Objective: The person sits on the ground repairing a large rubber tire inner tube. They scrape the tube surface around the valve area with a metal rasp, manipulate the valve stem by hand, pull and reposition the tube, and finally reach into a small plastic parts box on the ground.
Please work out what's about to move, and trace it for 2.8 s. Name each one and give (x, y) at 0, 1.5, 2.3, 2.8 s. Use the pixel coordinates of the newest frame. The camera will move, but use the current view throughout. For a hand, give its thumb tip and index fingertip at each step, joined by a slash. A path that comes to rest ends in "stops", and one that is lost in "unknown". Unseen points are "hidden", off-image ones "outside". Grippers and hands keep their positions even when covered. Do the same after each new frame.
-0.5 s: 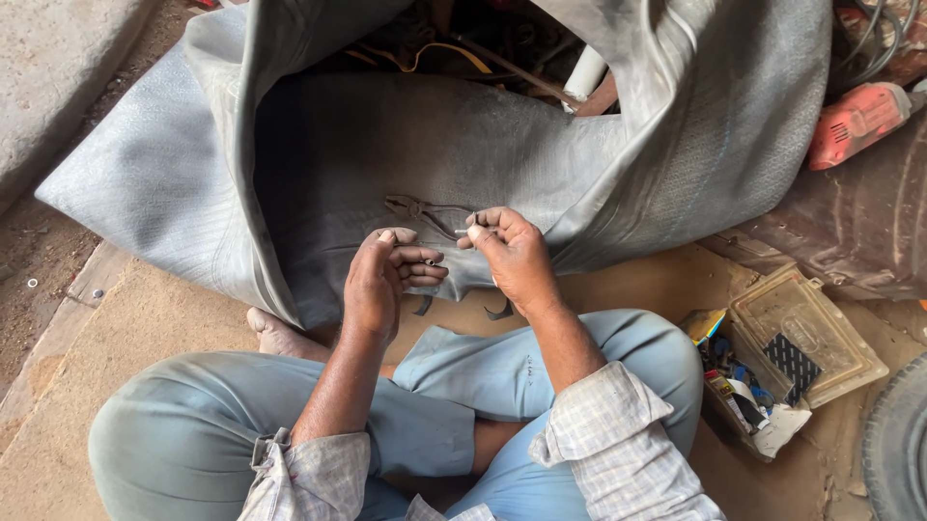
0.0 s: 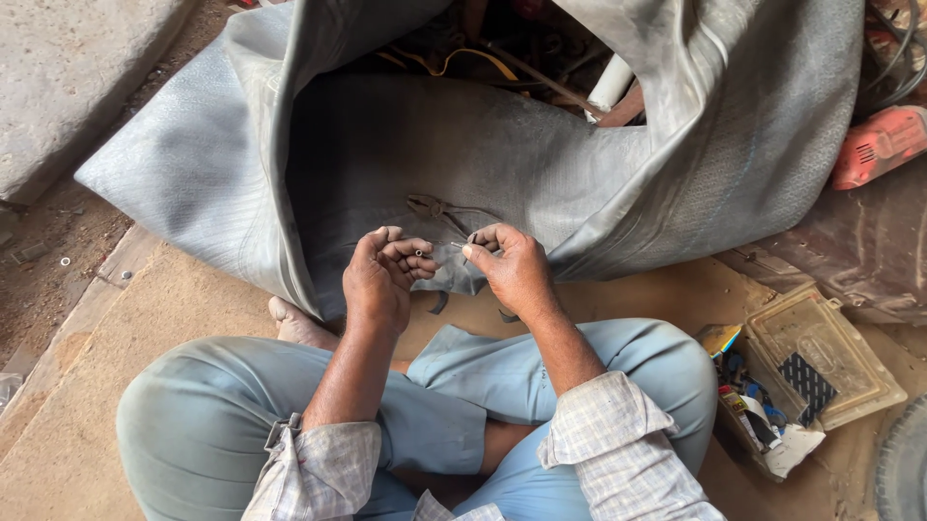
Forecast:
left hand: (379, 230)/(399, 232) (423, 248)/(417, 242) (372, 299)/(361, 280) unknown
right hand: (465, 249)/(472, 243) (701, 265)/(677, 238) (664, 347)/(654, 332) (660, 344)/(650, 332)

